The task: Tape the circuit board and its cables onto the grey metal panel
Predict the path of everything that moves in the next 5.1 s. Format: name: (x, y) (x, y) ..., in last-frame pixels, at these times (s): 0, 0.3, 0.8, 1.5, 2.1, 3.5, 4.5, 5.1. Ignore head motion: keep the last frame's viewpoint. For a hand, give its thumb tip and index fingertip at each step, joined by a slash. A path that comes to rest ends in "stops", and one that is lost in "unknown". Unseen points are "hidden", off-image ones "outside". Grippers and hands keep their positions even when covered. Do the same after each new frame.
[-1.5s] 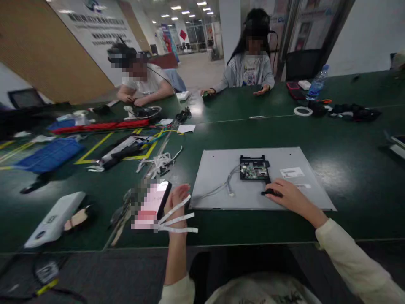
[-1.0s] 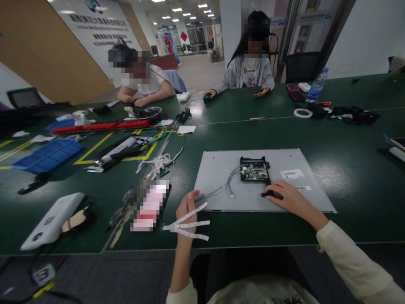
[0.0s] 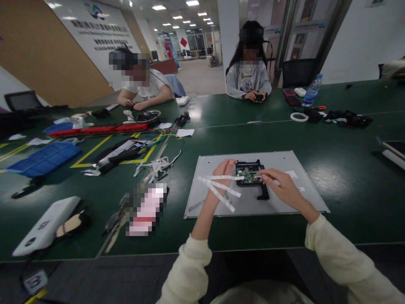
white tape strip: (225, 177) (244, 165) (251, 158) (259, 162) stops
white tape strip: (221, 197) (238, 180) (237, 181) (241, 184) (244, 185) stops
white tape strip: (224, 187) (238, 170) (237, 172) (241, 175) (245, 176) stops
left hand: (233, 161)/(239, 163) (253, 154)/(255, 156) (246, 158)/(249, 158) (252, 163)/(256, 158) (255, 165)/(257, 160) (253, 167)/(256, 161) stops
right hand: (265, 177)/(259, 175) (259, 162)/(255, 161) (261, 164)/(260, 163) (266, 166)/(264, 166) (264, 166)/(262, 164) (264, 167)/(261, 167) (264, 169)/(263, 165) (264, 170)/(262, 166)

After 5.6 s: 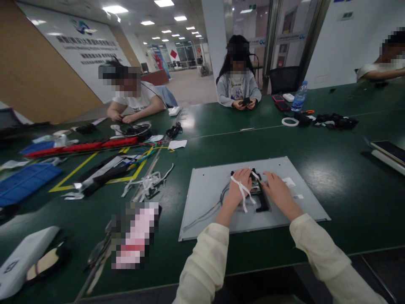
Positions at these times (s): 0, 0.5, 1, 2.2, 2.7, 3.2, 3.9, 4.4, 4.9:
white tape strip: (243, 198) (242, 199) (240, 206) (223, 200) (225, 205) (225, 203) (226, 194) stops
white tape strip: (244, 187) (240, 185) (234, 190) (214, 215) (218, 208) (218, 204) (219, 206) (243, 197) (261, 207)
left hand: (250, 178)/(253, 171) (247, 171)/(247, 161) (239, 169)/(237, 162) (223, 197)/(229, 190) (225, 195)/(227, 185) (227, 192)/(228, 185) (226, 193)/(227, 184) (230, 198)/(229, 184) (246, 195)/(249, 185)
right hand: (265, 182)/(262, 176) (255, 184)/(249, 184) (251, 208)/(248, 203) (230, 205)/(226, 200) (234, 206)/(226, 200) (233, 205)/(226, 206) (226, 212)/(227, 213) (250, 207)/(245, 210) (276, 205)/(274, 212)

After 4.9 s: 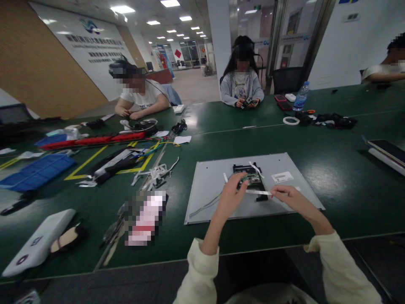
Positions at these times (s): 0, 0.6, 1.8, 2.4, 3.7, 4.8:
white tape strip: (258, 193) (264, 187) (262, 189) (255, 183) stops
left hand: (246, 183)/(248, 175) (255, 188)/(254, 192) (252, 193)/(249, 191) (247, 216)/(249, 219) (253, 213)/(253, 219) (229, 172)/(231, 174)
right hand: (272, 192)/(271, 200) (267, 185)/(268, 189) (273, 190)/(276, 185) (293, 217)/(293, 204) (256, 163)/(253, 158) (255, 167)/(251, 163)

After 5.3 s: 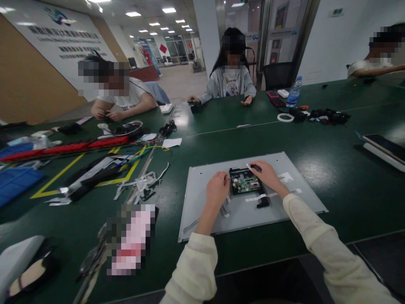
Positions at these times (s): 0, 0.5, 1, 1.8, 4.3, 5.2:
grey metal panel: (246, 193) (246, 193) (246, 193) (261, 177) (329, 163) (329, 163)
circuit board in black bracket with cables: (245, 182) (245, 182) (245, 182) (245, 182) (318, 149) (315, 143)
white tape strip: (253, 171) (253, 170) (253, 171) (253, 171) (253, 171) (336, 143)
white tape strip: (261, 197) (261, 197) (261, 197) (261, 197) (261, 197) (316, 158)
left hand: (226, 178)/(228, 180) (225, 178)/(227, 179) (219, 176)/(222, 176) (217, 176)/(220, 175) (225, 181)/(228, 182) (228, 181)/(230, 182)
right hand: (254, 169)/(249, 166) (253, 167)/(249, 163) (261, 222)/(249, 193) (264, 206)/(259, 187) (334, 151)/(348, 148) (327, 149)/(332, 150)

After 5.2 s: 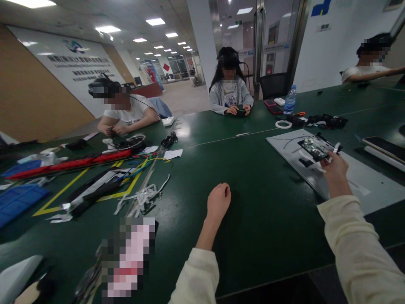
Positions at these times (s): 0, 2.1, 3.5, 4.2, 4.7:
circuit board in black bracket with cables: (316, 148) (234, 195) stops
white tape strip: (335, 147) (246, 184) stops
white tape strip: (296, 149) hidden (221, 205) stops
white tape strip: (314, 164) (252, 216) stops
left hand: (229, 190)/(232, 191) (240, 192)/(236, 183) (239, 194)/(236, 184) (244, 199)/(238, 185) (246, 204)/(239, 185)

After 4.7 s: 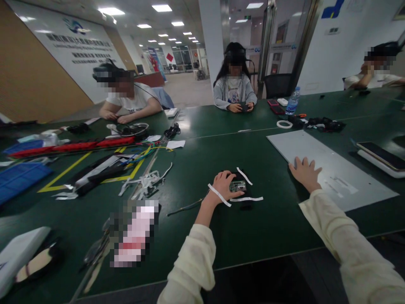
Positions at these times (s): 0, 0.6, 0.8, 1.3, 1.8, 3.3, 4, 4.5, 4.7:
grey metal panel: (327, 167) (321, 167) (314, 167) (298, 175) (299, 176) (253, 193) (246, 192) (238, 192) (238, 192)
circuit board in black bracket with cables: (234, 185) (235, 184) (236, 183) (236, 186) (235, 189) (243, 183) (243, 179) (239, 178) (238, 178)
white tape strip: (244, 177) (244, 177) (244, 177) (244, 177) (243, 179) (252, 174) (253, 171) (247, 170) (247, 170)
white tape strip: (219, 195) (220, 194) (219, 194) (221, 194) (222, 195) (228, 193) (233, 188) (226, 191) (225, 191)
white tape strip: (247, 198) (247, 198) (247, 198) (247, 198) (253, 205) (261, 202) (261, 194) (256, 191) (256, 191)
left hand: (243, 193)/(237, 177) (244, 193)/(238, 177) (243, 192)/(237, 175) (245, 195)/(237, 178) (244, 201)/(237, 180) (252, 198)/(244, 176) (254, 191)/(246, 174) (248, 189)/(241, 172) (248, 186)/(241, 172)
right hand: (292, 164)/(298, 158) (290, 168)/(295, 160) (287, 172)/(291, 163) (276, 186)/(276, 173) (275, 187)/(275, 173) (296, 203)/(290, 192) (291, 201)/(285, 184) (284, 196)/(278, 181) (284, 194)/(278, 181)

